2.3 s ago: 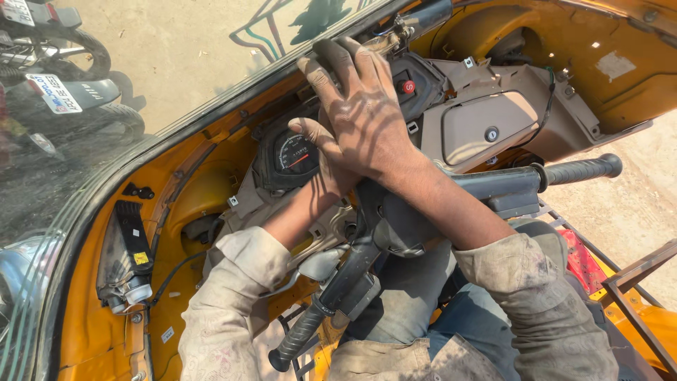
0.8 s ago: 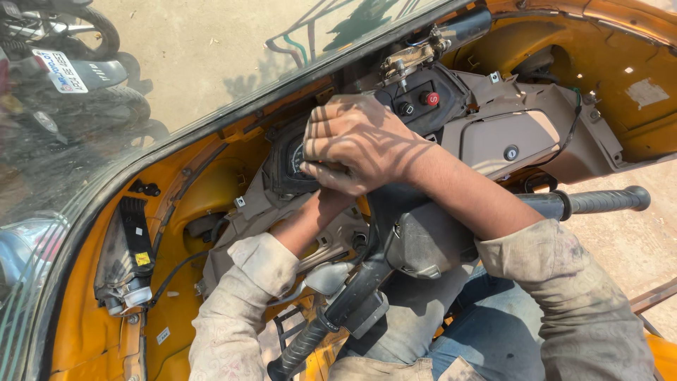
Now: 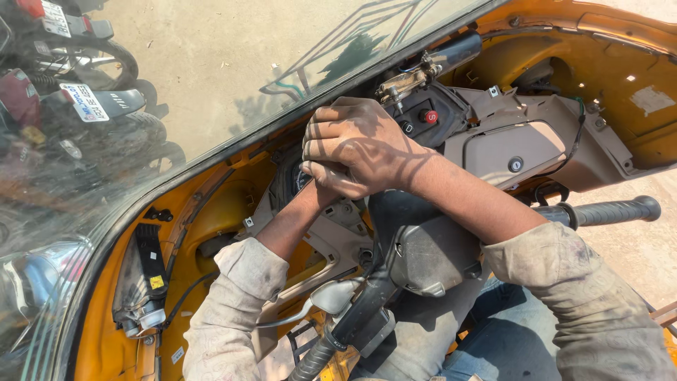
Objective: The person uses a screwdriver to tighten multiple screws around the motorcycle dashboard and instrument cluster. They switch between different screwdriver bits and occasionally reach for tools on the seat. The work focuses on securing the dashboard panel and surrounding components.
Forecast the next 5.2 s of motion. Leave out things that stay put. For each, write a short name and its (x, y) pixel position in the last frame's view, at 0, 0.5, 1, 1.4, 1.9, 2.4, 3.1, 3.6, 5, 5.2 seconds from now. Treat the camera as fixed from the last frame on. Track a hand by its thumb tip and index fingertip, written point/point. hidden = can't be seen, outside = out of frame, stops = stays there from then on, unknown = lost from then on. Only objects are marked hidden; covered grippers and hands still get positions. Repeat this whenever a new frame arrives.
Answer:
screwdriver with green handle and yellow shaft: hidden hidden hidden (555, 330) outside outside outside outside outside outside
left hand: (368, 163)/(374, 137) (370, 150)/(374, 125) (414, 166)/(412, 134) outside outside outside outside outside outside outside
right hand: (311, 170)/(321, 160) (308, 162)/(315, 152) (368, 180)/(358, 153) (566, 334)/(535, 315) outside outside outside outside outside outside

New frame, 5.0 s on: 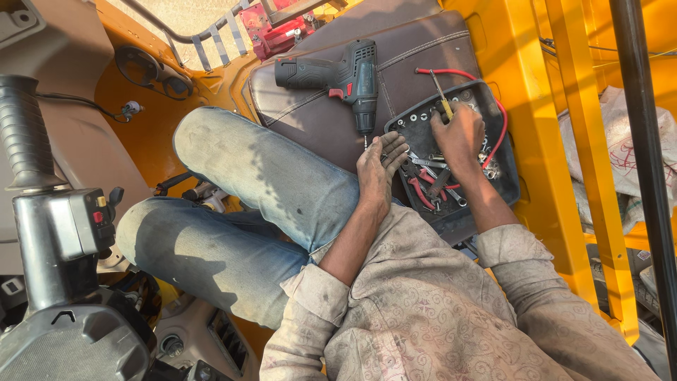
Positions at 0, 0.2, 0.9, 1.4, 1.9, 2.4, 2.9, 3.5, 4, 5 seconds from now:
screwdriver with green handle and yellow shaft: (449, 112) (444, 108) (442, 127) (481, 124) (496, 135) (507, 134) (484, 145) (494, 131) (491, 130) (250, 247)
left hand: (375, 138)/(395, 137) (376, 136)/(396, 135) (374, 135)/(398, 135) (376, 134)/(402, 135) (388, 136)/(411, 138) (393, 137)/(406, 154) (393, 137)/(402, 158) (399, 139)/(420, 144) (395, 136)/(418, 140) (204, 339)/(203, 301)
right hand: (434, 110)/(444, 108) (431, 111)/(441, 109) (429, 135)/(435, 129) (486, 118)/(480, 115) (463, 139)/(464, 130) (492, 138)/(497, 128) (477, 153)/(482, 142) (476, 136)/(488, 128) (477, 141)/(486, 128) (284, 259)/(243, 240)

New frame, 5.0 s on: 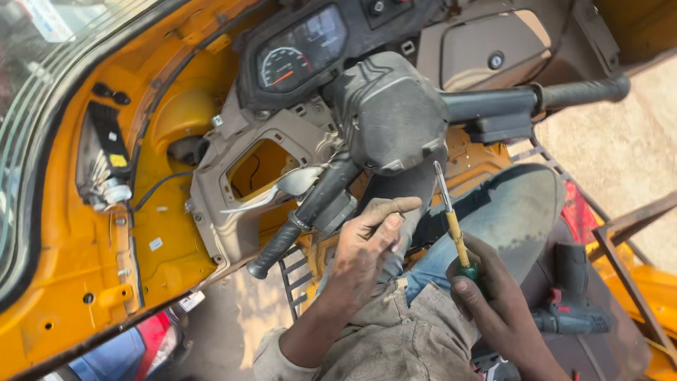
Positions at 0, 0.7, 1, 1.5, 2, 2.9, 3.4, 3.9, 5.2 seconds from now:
screwdriver with green handle and yellow shaft: (460, 246) (338, 202) (320, 196) (320, 182) (315, 178) (314, 174) (303, 147) (275, 76) (251, 54)
small dark screw: hidden (267, 157) (261, 161) (261, 146) (262, 137) (261, 134) (267, 102) (266, 44) hidden
left hand: (397, 217)/(414, 207) (256, 156)/(272, 144) (249, 153)/(261, 144) (248, 144)/(261, 135) (250, 133)/(257, 125) (250, 134)/(257, 127) (254, 102)/(267, 105) (261, 49)/(272, 49) (277, 56)/(257, 41)
right hand: (458, 279)/(462, 236) (356, 228)/(346, 196) (336, 220)/(325, 189) (333, 205)/(325, 177) (328, 202)/(319, 172) (328, 195)/(322, 169) (319, 172)/(314, 143) (296, 105)/(281, 72) (262, 65)/(252, 40)

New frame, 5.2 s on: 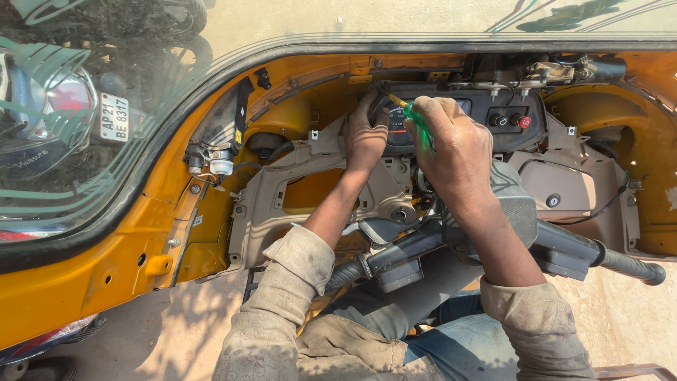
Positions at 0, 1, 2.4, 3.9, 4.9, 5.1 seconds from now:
left hand: (387, 108)/(377, 87) (401, 105)/(405, 111) (393, 101)/(423, 94) (379, 101)/(420, 88) (388, 101)/(424, 86) (387, 99)/(427, 88)
right hand: (408, 123)/(420, 103) (414, 130)/(430, 108) (411, 124)/(432, 95) (402, 121)/(415, 100) (401, 132)/(425, 100) (410, 132)/(430, 115)

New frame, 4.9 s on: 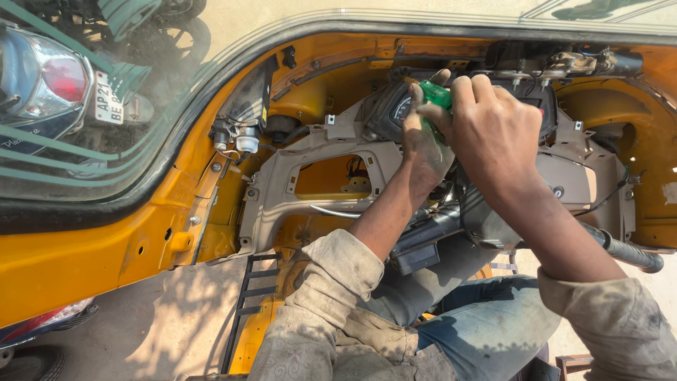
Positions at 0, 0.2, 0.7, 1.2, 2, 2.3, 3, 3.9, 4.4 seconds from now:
screwdriver with green handle and yellow shaft: (431, 92) (428, 93) (425, 89) (425, 89) (430, 83) (418, 85) (443, 94) (498, 179) (512, 192)
small dark screw: hidden hidden hidden hidden hidden hidden hidden (432, 113) (439, 129)
left hand: (410, 86)/(450, 71) (407, 85)/(446, 75) (407, 94)/(443, 82) (405, 85)/(444, 76) (372, 78)/(376, 73) (392, 71)/(388, 65) (368, 78)/(369, 73) (424, 104)/(437, 113) (440, 115)/(451, 119)
right hand: (425, 116)/(451, 85) (433, 117)/(455, 101) (433, 103)/(456, 81) (429, 112)/(452, 87) (422, 90)/(455, 82) (430, 93)/(452, 88) (447, 95)/(474, 95) (509, 204)/(527, 209) (521, 215)/(541, 224)

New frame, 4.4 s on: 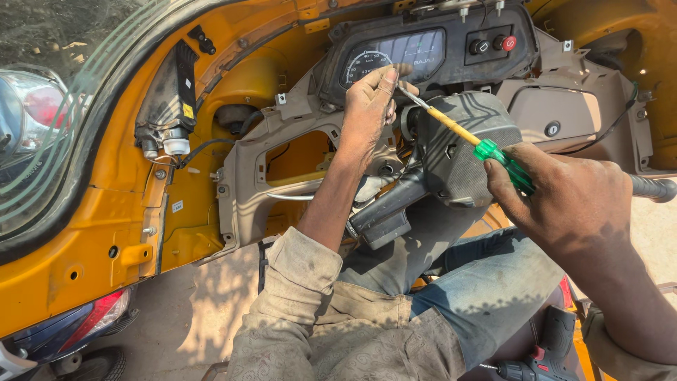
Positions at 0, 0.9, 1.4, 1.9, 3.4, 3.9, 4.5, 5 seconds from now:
screwdriver with green handle and yellow shaft: (476, 143) (355, 164) (350, 159) (349, 150) (332, 134) (333, 142) (329, 137) (328, 136)
small dark screw: (398, 86) (326, 123) (329, 122) (330, 118) hidden hidden hidden hidden
left hand: (394, 69)/(410, 71) (316, 119)/(321, 120) (319, 116)/(330, 125) (319, 118)/(325, 129) (319, 122)/(326, 133) (318, 129)/(326, 125) (314, 121)/(329, 121) (305, 119)/(319, 128)
right hand: (488, 166)/(514, 172) (368, 184)/(374, 174) (362, 184)/(363, 179) (359, 174)/(364, 171) (335, 160)/(326, 134) (344, 187)/(329, 154) (338, 168)/(334, 144) (325, 172)/(321, 142)

